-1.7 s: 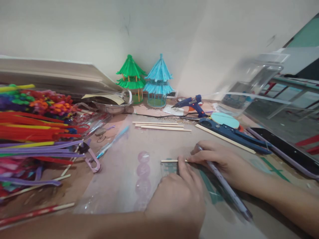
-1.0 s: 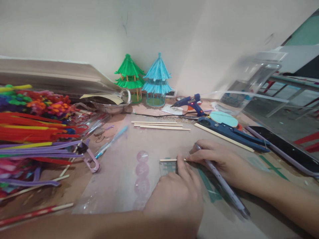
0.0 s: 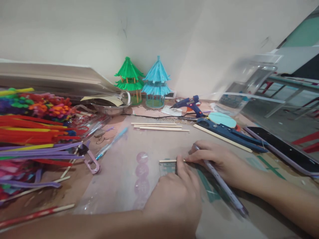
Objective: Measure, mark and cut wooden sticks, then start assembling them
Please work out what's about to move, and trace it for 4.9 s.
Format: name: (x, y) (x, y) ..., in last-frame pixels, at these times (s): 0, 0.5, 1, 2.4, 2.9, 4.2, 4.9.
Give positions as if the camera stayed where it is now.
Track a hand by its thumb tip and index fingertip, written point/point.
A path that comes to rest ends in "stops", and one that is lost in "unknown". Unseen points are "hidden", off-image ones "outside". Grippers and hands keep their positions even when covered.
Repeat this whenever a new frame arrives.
purple pen: (221, 181) (220, 180) (219, 180) (221, 181) (222, 182) (220, 179) (243, 152)
right hand: (191, 161)/(185, 165) (191, 160)/(184, 164) (193, 161)/(184, 165) (193, 161)/(185, 164) (192, 161)/(185, 165) (192, 160)/(186, 163) (195, 150)/(208, 154)

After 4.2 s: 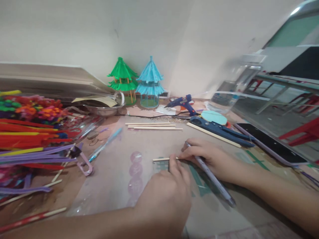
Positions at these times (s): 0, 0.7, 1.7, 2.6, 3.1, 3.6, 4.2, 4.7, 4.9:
purple pen: (210, 175) (231, 148) (228, 148) (229, 147) (229, 146) (215, 156) (211, 128) (215, 142) (215, 143)
wooden stick: (174, 159) (178, 156) (177, 155) (176, 155) (182, 155) (178, 144) (161, 130) stops
left hand: (171, 182)/(180, 164) (166, 177)/(177, 163) (158, 182)/(176, 163) (159, 178)/(172, 162) (162, 177)/(176, 162) unknown
right hand: (185, 158)/(179, 161) (187, 148)/(199, 152) (187, 149)/(199, 153) (188, 147)/(200, 151) (189, 143)/(197, 148) (188, 144)/(188, 147) (185, 116)/(181, 118) (207, 131)/(205, 132) (211, 131)/(208, 135)

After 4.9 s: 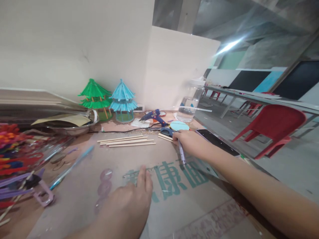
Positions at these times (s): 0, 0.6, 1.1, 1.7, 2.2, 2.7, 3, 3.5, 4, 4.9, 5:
purple pen: (181, 152) (173, 170) (172, 182) (170, 186) (170, 186) (169, 186) (169, 186) (169, 186) (169, 183) (184, 155) (184, 155)
wooden stick: (175, 141) (153, 159) (147, 170) (147, 172) (147, 173) (146, 173) (146, 173) (145, 173) (145, 172) (148, 169) (148, 169)
left hand: (129, 195)/(149, 175) (133, 199)/(150, 176) (138, 198)/(151, 177) (145, 200)/(153, 175) (148, 199)/(153, 176) (146, 199)/(153, 177) (146, 201)/(153, 176) (145, 197)/(151, 175) (141, 196)/(150, 177) (134, 194)/(149, 176) (133, 194)/(148, 176)
right hand: (177, 142)/(176, 146) (157, 157)/(156, 159) (153, 169)/(147, 171) (152, 171)/(145, 175) (151, 171)/(145, 175) (150, 171)/(143, 175) (150, 171)/(144, 175) (150, 171)/(144, 175) (149, 169)/(146, 171) (157, 157)/(166, 161) (157, 158)/(166, 161)

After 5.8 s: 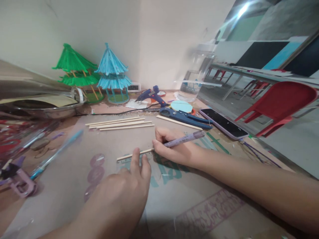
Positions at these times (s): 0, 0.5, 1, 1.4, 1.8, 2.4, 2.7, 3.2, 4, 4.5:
purple pen: (181, 140) (182, 139) (183, 137) (183, 136) (181, 138) (182, 143) (178, 144) (155, 117) (180, 133) (168, 158)
wooden stick: (143, 152) (144, 152) (144, 152) (144, 152) (144, 152) (143, 152) (139, 145) (127, 143) (110, 141) (110, 141)
wooden stick: hidden hidden hidden hidden hidden hidden hidden hidden (174, 123) (143, 149)
right hand: (152, 143)/(162, 146) (152, 142)/(162, 145) (152, 141)/(162, 143) (153, 141)/(163, 143) (152, 141)/(163, 144) (153, 146)/(156, 148) (156, 140)/(158, 143) (136, 112)/(137, 115) (173, 122)/(172, 125) (147, 148)/(141, 150)

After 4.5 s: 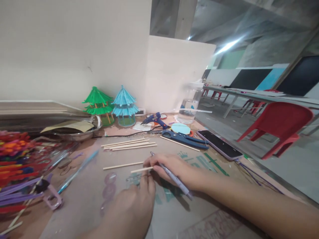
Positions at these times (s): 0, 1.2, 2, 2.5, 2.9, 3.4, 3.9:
wooden stick: (151, 168) (154, 169) (150, 173) stops
left hand: (134, 197)/(152, 178) (137, 201)/(154, 178) (148, 201)/(155, 178) (150, 202)/(156, 178) (151, 201)/(155, 178) (148, 202)/(156, 178) (150, 200)/(155, 178)
right hand: (154, 167)/(149, 168) (158, 168)/(157, 168) (158, 172)/(150, 174) (156, 173)/(149, 175) stops

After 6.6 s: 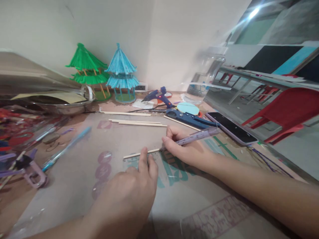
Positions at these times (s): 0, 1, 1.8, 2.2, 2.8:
left hand: (134, 178)/(151, 160) (129, 180)/(149, 159) stops

